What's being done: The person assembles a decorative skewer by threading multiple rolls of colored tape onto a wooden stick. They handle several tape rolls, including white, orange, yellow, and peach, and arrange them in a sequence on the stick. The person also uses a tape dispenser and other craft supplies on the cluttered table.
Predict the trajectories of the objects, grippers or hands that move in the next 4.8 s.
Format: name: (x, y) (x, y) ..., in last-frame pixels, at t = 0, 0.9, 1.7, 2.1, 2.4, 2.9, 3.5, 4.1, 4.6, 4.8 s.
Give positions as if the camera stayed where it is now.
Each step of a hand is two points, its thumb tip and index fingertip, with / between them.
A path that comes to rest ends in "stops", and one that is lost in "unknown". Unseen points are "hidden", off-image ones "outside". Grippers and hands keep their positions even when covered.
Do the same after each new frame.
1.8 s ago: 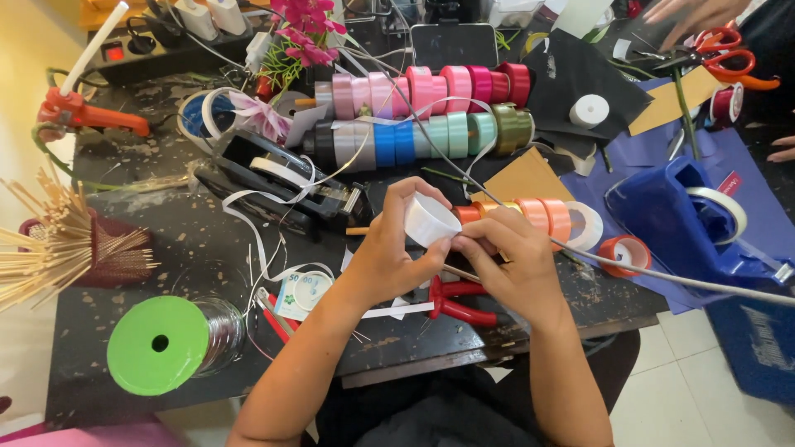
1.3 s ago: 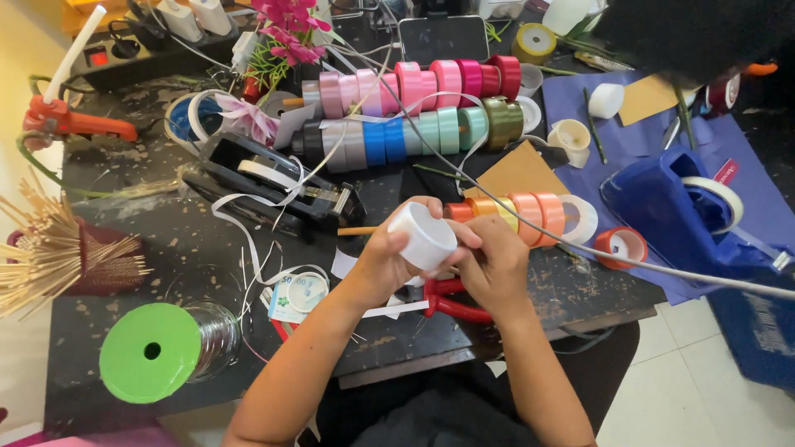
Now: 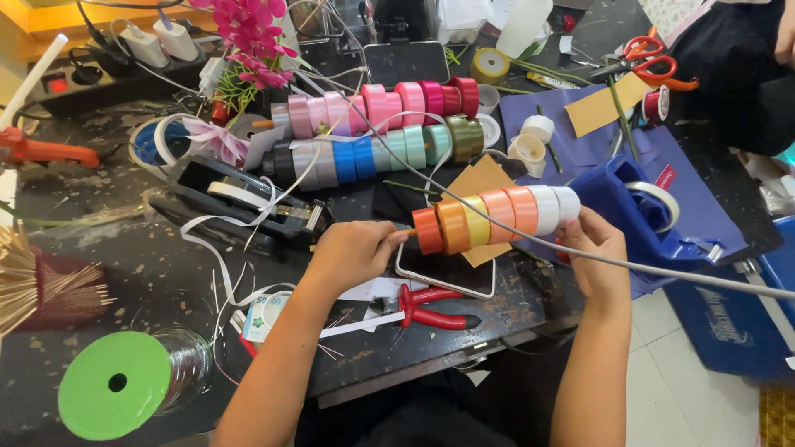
wooden stick: (457, 226) (429, 225) (422, 228) (425, 230) (427, 227) (412, 241) (494, 231) (489, 225) (454, 211) (449, 217)
white ribbon roll: (564, 205) (530, 196) (532, 202) (532, 202) (533, 205) (517, 227) (613, 280) (603, 268) (571, 265) (568, 268)
white ribbon roll: (543, 210) (513, 203) (514, 207) (514, 207) (514, 209) (498, 229) (595, 273) (586, 263) (553, 256) (550, 261)
red-orange ribbon roll: (575, 248) (575, 248) (518, 259) (403, 235) (374, 201) (374, 197) (374, 187) (354, 185) (412, 200) (409, 204)
red-orange ribbon roll: (427, 231) (415, 227) (416, 229) (414, 229) (413, 229) (389, 241) (495, 236) (472, 220) (443, 205) (438, 213)
golden orange ribbon roll: (452, 226) (438, 222) (439, 225) (439, 225) (436, 225) (418, 237) (525, 247) (502, 235) (466, 218) (462, 225)
yellow ribbon roll: (476, 221) (457, 218) (457, 221) (457, 221) (455, 221) (440, 235) (553, 256) (530, 242) (487, 227) (486, 233)
peach ribbon roll: (499, 216) (476, 212) (476, 215) (476, 215) (475, 217) (462, 231) (571, 264) (551, 250) (512, 238) (512, 245)
peach ribbon roll: (522, 212) (496, 208) (497, 210) (497, 210) (496, 213) (482, 231) (584, 269) (570, 257) (533, 247) (533, 252)
left hand: (403, 236)/(393, 246) (405, 239)/(398, 224) (404, 233)/(401, 219) (414, 261)/(406, 225) (395, 221)/(380, 198) (384, 205)/(371, 179) (371, 206)/(366, 176) (351, 210)/(352, 176) (410, 235)/(409, 185) (393, 222)/(393, 197)
right hand: (570, 210)/(566, 202) (546, 202)/(535, 197) (535, 258)/(527, 253) (537, 218)/(536, 216) (534, 215)/(529, 197) (519, 222)/(511, 227) (598, 280)/(606, 257) (600, 274)/(597, 256) (569, 267)/(562, 250) (558, 270)/(564, 244)

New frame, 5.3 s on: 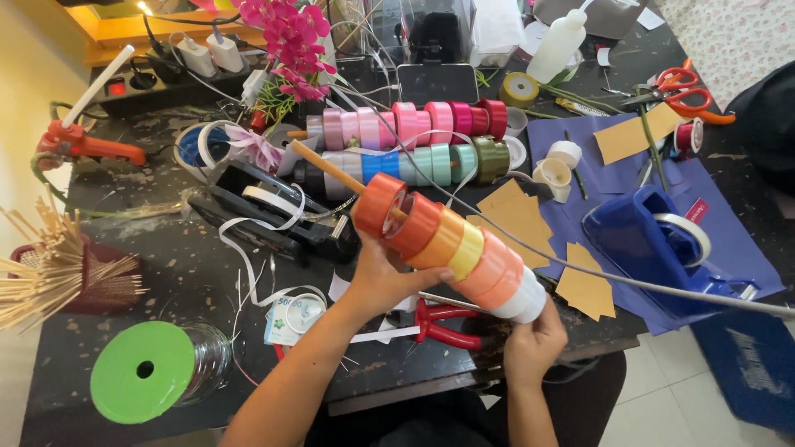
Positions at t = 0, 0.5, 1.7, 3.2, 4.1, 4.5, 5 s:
wooden stick: (416, 223) (526, 260) (485, 230) stops
white ribbon roll: (530, 305) (639, 320) (589, 269) stops
white ribbon roll: (515, 293) (623, 311) (567, 263) stops
red-orange ribbon roll: (379, 205) (277, 193) (380, 201) (373, 215) stops
red-orange ribbon roll: (414, 223) (310, 196) hidden (404, 226) stops
golden orange ribbon roll: (440, 240) (343, 202) hidden (403, 245) stops
yellow ribbon roll: (463, 252) (557, 275) (503, 238) stops
peach ribbon roll: (486, 268) (586, 292) (526, 247) stops
peach ribbon roll: (501, 281) (606, 301) (547, 255) stops
cream ribbon roll: (551, 176) (551, 176) (549, 170) (445, 245) (446, 262) (441, 263) (440, 267)
left hand: (447, 270)/(399, 205) (370, 215)/(287, 190) (442, 253)/(447, 220) (445, 254)/(443, 223) (434, 251)/(458, 234) (438, 252)/(445, 257) (444, 267)/(430, 272)
right hand: (525, 303)/(527, 282) (620, 315)/(630, 294) (554, 190)/(556, 183) (451, 273)/(474, 249) (455, 275)/(464, 247) (449, 278)/(459, 263) (446, 292)/(458, 285)

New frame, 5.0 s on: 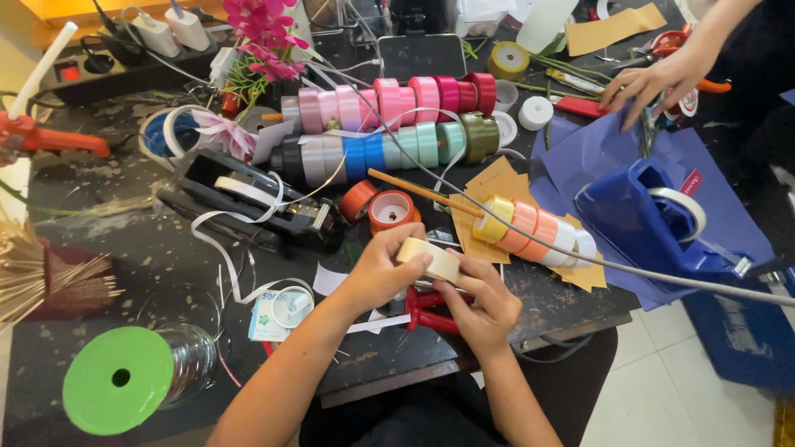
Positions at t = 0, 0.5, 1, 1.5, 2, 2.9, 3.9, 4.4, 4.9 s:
cream ribbon roll: (429, 260) (413, 249) (416, 251) (430, 264) (435, 274) (429, 265) (446, 266) (438, 264) (430, 254)
left hand: (434, 256)/(420, 262) (420, 252)/(404, 250) (422, 255)/(403, 253) (438, 271)/(430, 258) (448, 285)/(438, 267) (431, 256)/(437, 250) (451, 267)/(451, 256) (434, 251)/(433, 266) (421, 246)/(438, 250)
right hand: (437, 282)/(449, 274) (735, 244)/(727, 250) (768, 304)/(761, 304) (583, 339)/(571, 348) (457, 278)/(464, 286) (458, 310)/(476, 295) (495, 256)/(485, 260) (473, 264)/(469, 272) (453, 284)/(458, 260)

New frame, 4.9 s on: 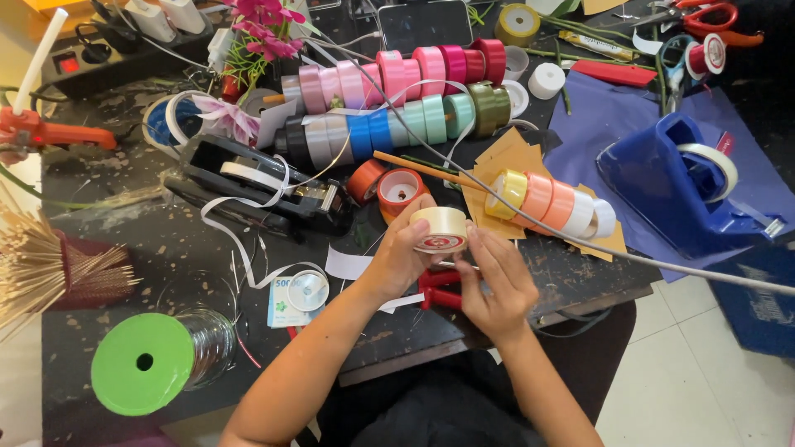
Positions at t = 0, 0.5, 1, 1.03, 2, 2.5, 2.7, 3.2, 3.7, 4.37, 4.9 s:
wooden stick: (487, 187) (487, 187) (480, 190) (480, 189) (432, 162) (405, 144) (394, 156) (424, 189) (453, 216) (517, 276) (542, 289)
white ribbon roll: (601, 219) (601, 219) (586, 234) (586, 232) (551, 255) (506, 260) (518, 258) (538, 275) (560, 292) (582, 322) (598, 330)
white ribbon roll: (579, 214) (579, 214) (566, 224) (566, 223) (535, 242) (491, 246) (499, 242) (520, 261) (547, 281) (569, 311) (584, 319)
yellow ribbon roll: (507, 195) (507, 195) (507, 195) (507, 195) (474, 192) (433, 180) (424, 183) (434, 201) (447, 223) (467, 252) (463, 246)
peach ribbon roll: (534, 201) (534, 201) (534, 201) (534, 201) (499, 213) (457, 208) (450, 209) (461, 224) (476, 248) (494, 276) (491, 271)
peach ribbon roll: (558, 207) (558, 207) (558, 207) (558, 207) (519, 228) (475, 225) (473, 224) (484, 239) (497, 263) (514, 291) (512, 287)
cream ribbon roll: (439, 230) (459, 214) (425, 187) (426, 187) (428, 237) (425, 238) (419, 237) (426, 253) (433, 269) (443, 290) (443, 286)
left hand: (429, 222)/(447, 226) (454, 233)/(456, 214) (400, 181)/(415, 171) (401, 182)/(417, 170) (467, 261)/(439, 178) (468, 262)/(457, 212) (462, 260)/(448, 209) (475, 273)/(464, 233) (479, 292)/(472, 241) (490, 321)/(491, 263) (490, 317)/(490, 267)
right hand: (463, 259)/(467, 234) (605, 234)/(602, 225) (569, 224)/(569, 214) (569, 223)/(567, 214) (540, 248)/(538, 236) (500, 253)/(498, 239) (509, 252)/(507, 238) (531, 273)/(529, 272) (553, 295)/(554, 281) (575, 328)/(574, 308) (591, 338)/(589, 315)

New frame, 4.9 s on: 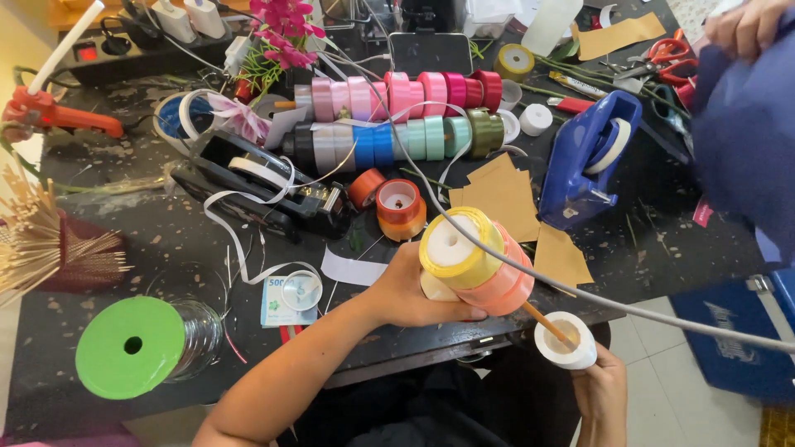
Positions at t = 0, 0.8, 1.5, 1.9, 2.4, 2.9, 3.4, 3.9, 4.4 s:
wooden stick: (524, 305) (517, 296) (591, 313) (595, 295) (552, 292) (560, 294) (547, 265) (648, 283) (611, 277)
white ribbon roll: (575, 349) (587, 366) (648, 394) (651, 372) (639, 365) (653, 372) (614, 363) (713, 403) (692, 384)
white ribbon roll: (563, 338) (574, 353) (635, 377) (638, 355) (618, 348) (632, 355) (602, 346) (698, 382) (676, 365)
yellow ribbon roll: (460, 247) (464, 234) (465, 186) (452, 178) (459, 183) (459, 183) (459, 183) (461, 169) (463, 157)
peach ribbon roll: (484, 269) (490, 260) (499, 201) (480, 168) (490, 178) (490, 178) (490, 178) (474, 161) (470, 196)
peach ribbon roll: (503, 286) (509, 276) (521, 214) (501, 173) (513, 181) (513, 181) (513, 181) (497, 166) (460, 216)
cream ribbon roll: (437, 286) (444, 275) (465, 225) (479, 207) (481, 214) (539, 261) (588, 326) (686, 359) (659, 344)
left hand: (479, 317)/(482, 270) (484, 302)/(484, 264) (507, 236)/(489, 206) (496, 177)/(484, 188) (475, 201)/(487, 199) (539, 272)/(551, 239) (561, 269)/(559, 249) (506, 180)/(487, 140) (427, 214)/(474, 207)
right hand: (568, 356)/(567, 334) (581, 368)/(580, 360) (637, 390)/(650, 380) (641, 363)/(648, 361) (635, 360)/(638, 357) (646, 370)/(653, 370) (607, 360)/(611, 350) (702, 396)/(712, 396) (680, 370)/(691, 372)

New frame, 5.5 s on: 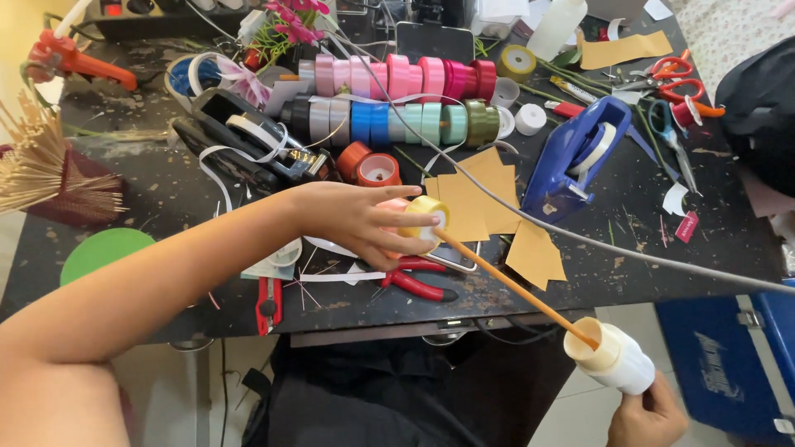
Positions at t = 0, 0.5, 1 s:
wooden stick: (528, 296) (517, 300) (507, 304)
white ribbon roll: (634, 374) (622, 365) (611, 356)
white ribbon roll: (615, 359) (593, 349) (573, 339)
yellow ribbon roll: (426, 220) (408, 269) (418, 247)
peach ribbon roll: (400, 223) (384, 265) (392, 246)
peach ribbon roll: (385, 232) (363, 255) (370, 244)
cream ribbon roll: (593, 344) (559, 330) (529, 317)
left hand: (401, 243)/(399, 255) (380, 293)/(376, 303) (369, 277)/(356, 286)

